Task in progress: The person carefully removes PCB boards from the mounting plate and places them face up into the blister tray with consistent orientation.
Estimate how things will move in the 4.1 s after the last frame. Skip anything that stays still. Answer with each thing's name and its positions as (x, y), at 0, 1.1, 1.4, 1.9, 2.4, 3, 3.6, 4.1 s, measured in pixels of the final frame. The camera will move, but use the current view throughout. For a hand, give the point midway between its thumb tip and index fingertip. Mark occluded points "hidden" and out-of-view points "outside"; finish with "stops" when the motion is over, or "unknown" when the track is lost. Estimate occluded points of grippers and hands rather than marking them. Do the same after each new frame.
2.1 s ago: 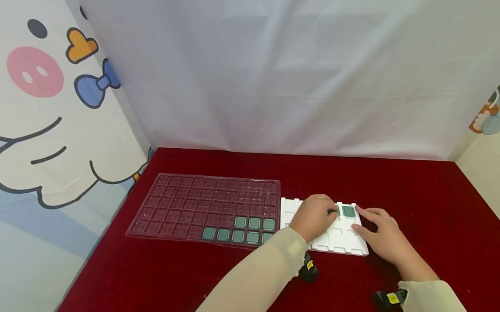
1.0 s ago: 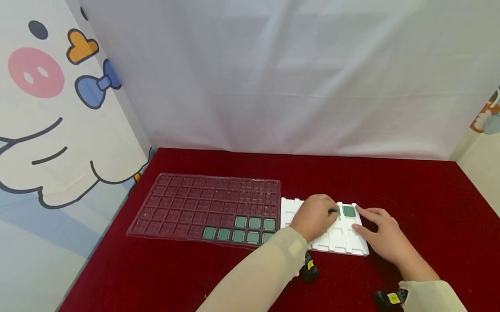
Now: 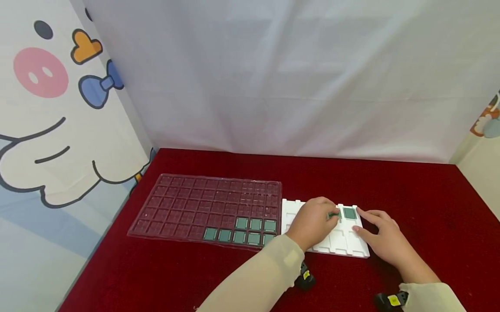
green square PCB board: (333, 215) (323, 224) (318, 226) (305, 227) (290, 226) (279, 225) (274, 227) (266, 227)
left hand: (329, 211) (319, 220) (314, 222) (303, 223) (289, 222) (278, 222) (274, 224) (266, 224)

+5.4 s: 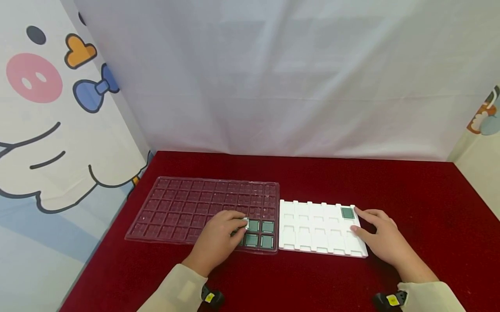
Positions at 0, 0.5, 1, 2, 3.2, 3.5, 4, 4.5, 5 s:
green square PCB board: (242, 224) (235, 223) (230, 223) (226, 224) stops
left hand: (245, 223) (238, 221) (234, 220) (229, 220) (229, 220) (230, 219) (233, 218) (239, 220) (253, 213)

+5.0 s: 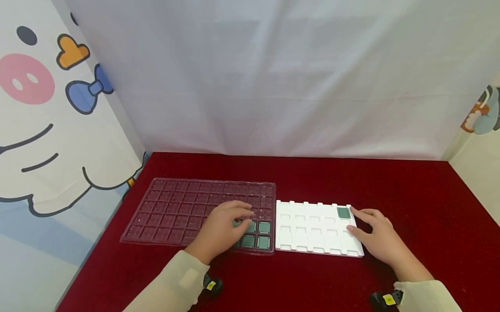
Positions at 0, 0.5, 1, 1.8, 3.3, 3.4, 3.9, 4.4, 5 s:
left hand: (250, 214) (266, 210) (280, 211) (309, 213) (328, 207) (329, 206) (337, 206) stops

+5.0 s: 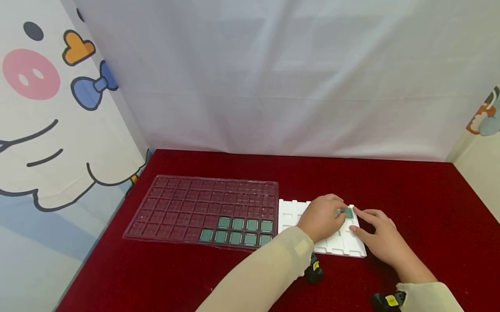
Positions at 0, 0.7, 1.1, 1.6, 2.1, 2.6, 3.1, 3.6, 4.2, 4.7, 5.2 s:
green square PCB board: (347, 213) (346, 213) (347, 213) (346, 213) (346, 215) (348, 220) (344, 221) (341, 221) (338, 222) (334, 220) (330, 220)
left hand: (337, 208) (339, 210) (340, 210) (340, 208) (341, 212) (342, 216) (337, 217) (336, 218) (333, 219) (328, 217) (324, 217)

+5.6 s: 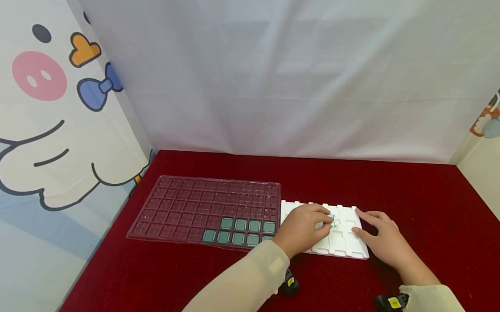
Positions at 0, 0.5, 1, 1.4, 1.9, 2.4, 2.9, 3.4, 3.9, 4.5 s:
green square PCB board: (328, 221) (322, 221) (318, 223) (312, 224) (306, 223) (301, 221) (295, 221) (289, 220) (284, 219) (274, 218)
left hand: (323, 218) (318, 218) (314, 220) (310, 220) (304, 219) (297, 218) (292, 218) (287, 218) (282, 217) (274, 216)

